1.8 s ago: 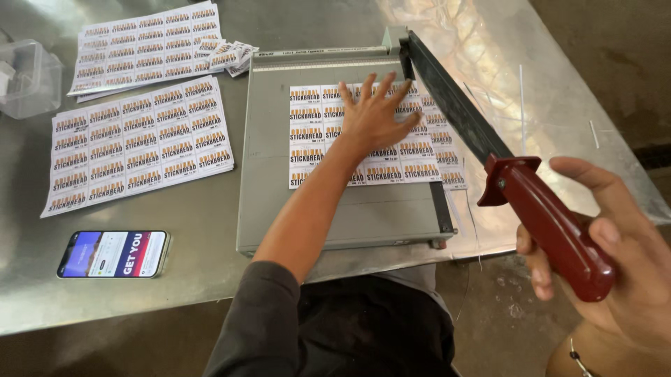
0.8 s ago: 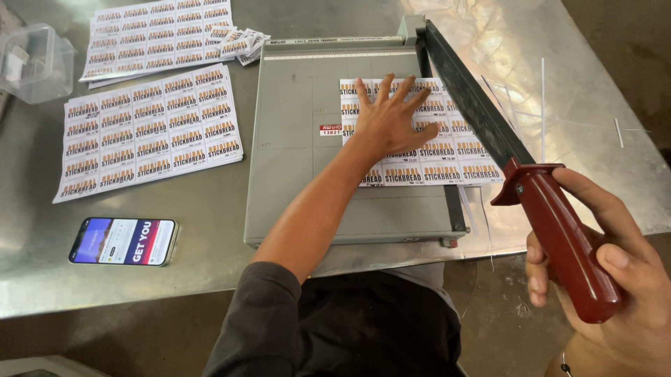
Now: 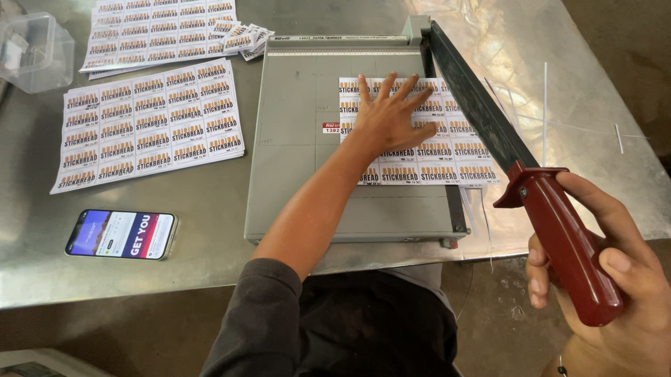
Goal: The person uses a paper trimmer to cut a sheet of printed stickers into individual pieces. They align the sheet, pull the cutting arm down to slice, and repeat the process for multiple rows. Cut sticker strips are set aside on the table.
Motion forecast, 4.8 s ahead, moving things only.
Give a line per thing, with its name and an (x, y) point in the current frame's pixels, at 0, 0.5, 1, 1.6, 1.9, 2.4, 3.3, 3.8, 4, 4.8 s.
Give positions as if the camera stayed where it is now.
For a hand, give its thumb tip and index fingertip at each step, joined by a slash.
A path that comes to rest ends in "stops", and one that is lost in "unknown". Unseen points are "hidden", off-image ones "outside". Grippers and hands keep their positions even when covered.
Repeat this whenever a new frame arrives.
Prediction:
right hand: (603, 250)/(567, 189) (603, 251)/(566, 188) (602, 254)/(565, 190) (602, 251)/(564, 190) (603, 252)/(565, 189) (600, 249)/(563, 189) (581, 239)/(556, 188) (578, 239)/(556, 188) stops

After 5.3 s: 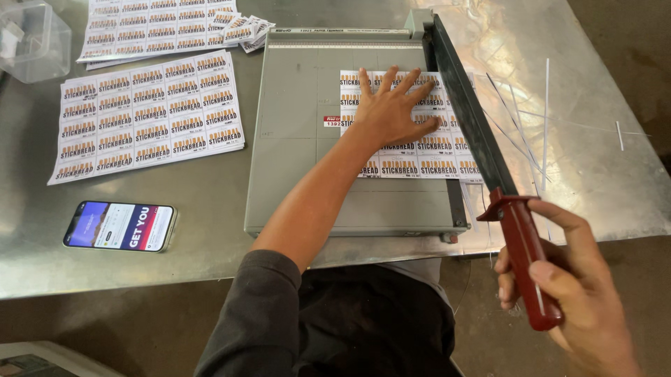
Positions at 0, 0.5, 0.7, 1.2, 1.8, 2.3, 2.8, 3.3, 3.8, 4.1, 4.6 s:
paper trimmer cutting arm with red handle: (495, 186) (467, 184) (468, 183) (515, 171) stops
printed sticker sheet piece: (415, 125) (397, 123) (398, 124) (396, 125) (427, 124) (438, 127) stops
right hand: (532, 264)/(529, 210) (482, 281)/(489, 235) (495, 281)/(497, 242) (624, 244)/(586, 184) (601, 246)/(581, 180) stops

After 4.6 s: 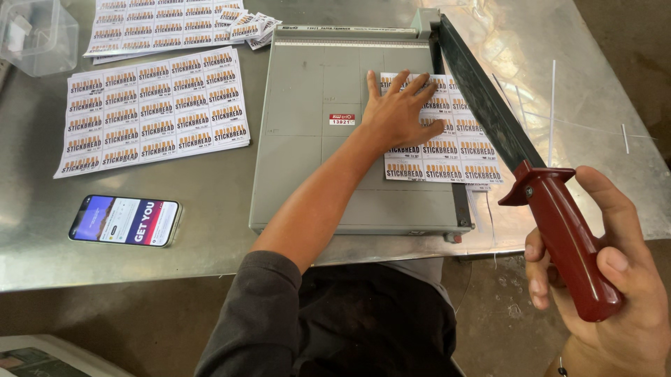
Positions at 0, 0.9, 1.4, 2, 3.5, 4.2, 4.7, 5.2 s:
paper trimmer cutting arm with red handle: (524, 169) (521, 171) (521, 172) (502, 184) (525, 161) (524, 169) (522, 169) (519, 174)
printed sticker sheet piece: (440, 128) (441, 128) (441, 127) (436, 126) (447, 130) (461, 129) stops
right hand: (602, 249)/(581, 181) (601, 249)/(580, 184) (600, 251)/(578, 189) (554, 267)/(551, 203) (630, 250)/(587, 192) (611, 256)/(573, 201) (609, 256)/(569, 200) (600, 260)/(566, 203)

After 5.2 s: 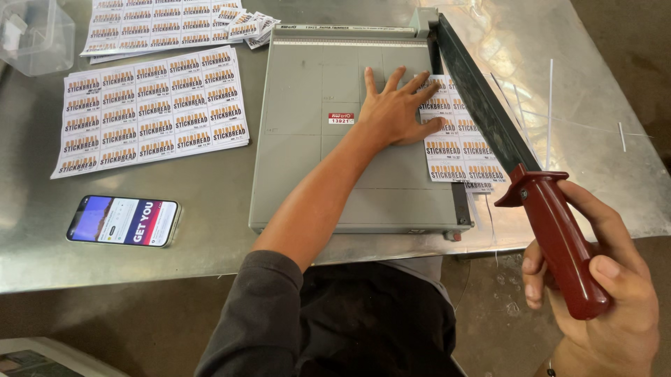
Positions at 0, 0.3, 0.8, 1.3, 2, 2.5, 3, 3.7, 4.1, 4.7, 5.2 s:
paper trimmer cutting arm with red handle: (518, 172) (518, 172) (477, 182) (482, 181) stops
printed sticker sheet piece: (459, 128) (459, 128) (440, 125) (435, 145) (386, 189) (366, 204) (364, 195) (365, 169) (363, 229) (383, 137) (344, 183)
bunch of sticker strips: (479, 187) (479, 187) (479, 187) (479, 187) (525, 152) (506, 186) (509, 182) (668, 129) (387, 238) (398, 105) (346, 175)
left hand: (443, 125)/(435, 83) (443, 125)/(434, 83) (442, 122)/(435, 81) (440, 104)/(432, 77) (363, 241)/(383, 227) (341, 254)/(361, 245) (339, 247)/(357, 233) (339, 207)/(345, 194) (386, 275)/(392, 271) (292, 152)/(237, 89) (295, 165)/(292, 166)
right hand: (599, 257)/(565, 201) (598, 257)/(564, 202) (510, 292)/(506, 234) (552, 208)/(556, 191) (505, 193)/(544, 168) (530, 264)/(518, 225) (494, 256)/(507, 196) outside (436, 266)/(405, 234) (468, 93)/(463, 72) (401, 153)/(391, 135)

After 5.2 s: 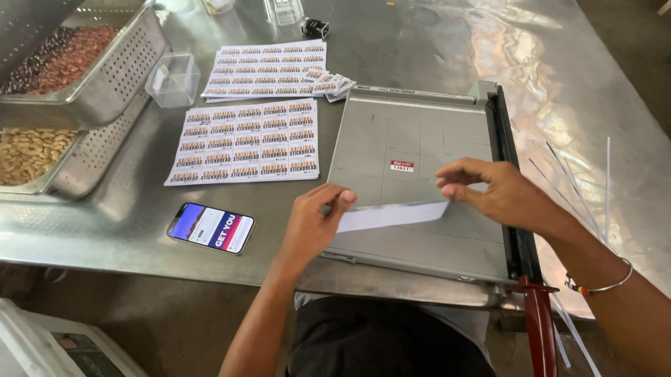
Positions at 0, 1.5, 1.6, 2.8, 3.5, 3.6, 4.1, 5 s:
paper trimmer cutting arm with red handle: (524, 236) (524, 236) (524, 236) (570, 209) (561, 214) (560, 215) (558, 217) (554, 218)
printed sticker sheet piece: (392, 216) (390, 197) (403, 192) (454, 177) (469, 166) (469, 166) (466, 165) (463, 163)
bunch of sticker strips: (392, 212) (306, 133) stops
left hand: (353, 195)/(349, 196) (352, 225)/(359, 189) (380, 227)/(374, 183) (464, 194)/(471, 165) (484, 189)/(492, 167) stops
right hand: (446, 195)/(438, 179) (574, 232)/(574, 217) (599, 262)/(596, 243) (640, 253)/(585, 252) (618, 256)/(575, 255) (617, 258)/(570, 252) (612, 261)/(570, 254) (603, 263)/(562, 252)

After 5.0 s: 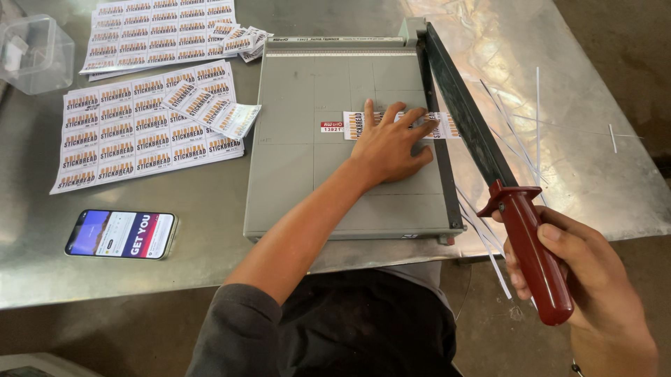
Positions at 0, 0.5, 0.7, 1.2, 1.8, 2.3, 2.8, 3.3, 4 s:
paper trimmer cutting arm with red handle: (497, 182) (490, 185) (485, 185) (466, 188) (499, 178) (501, 182) (499, 182) (499, 182) (466, 184)
printed sticker sheet piece: (404, 126) (404, 125) (403, 125) (397, 125) (404, 125) (419, 121) (418, 120) (418, 119) (411, 116)
right hand: (546, 227)/(507, 215) (533, 234)/(505, 224) (525, 240)/(501, 227) (490, 260)/(477, 253) (552, 218)/(520, 214) (552, 224)/(516, 216) (549, 224)/(516, 218) (545, 225)/(515, 216) (489, 256)/(477, 249)

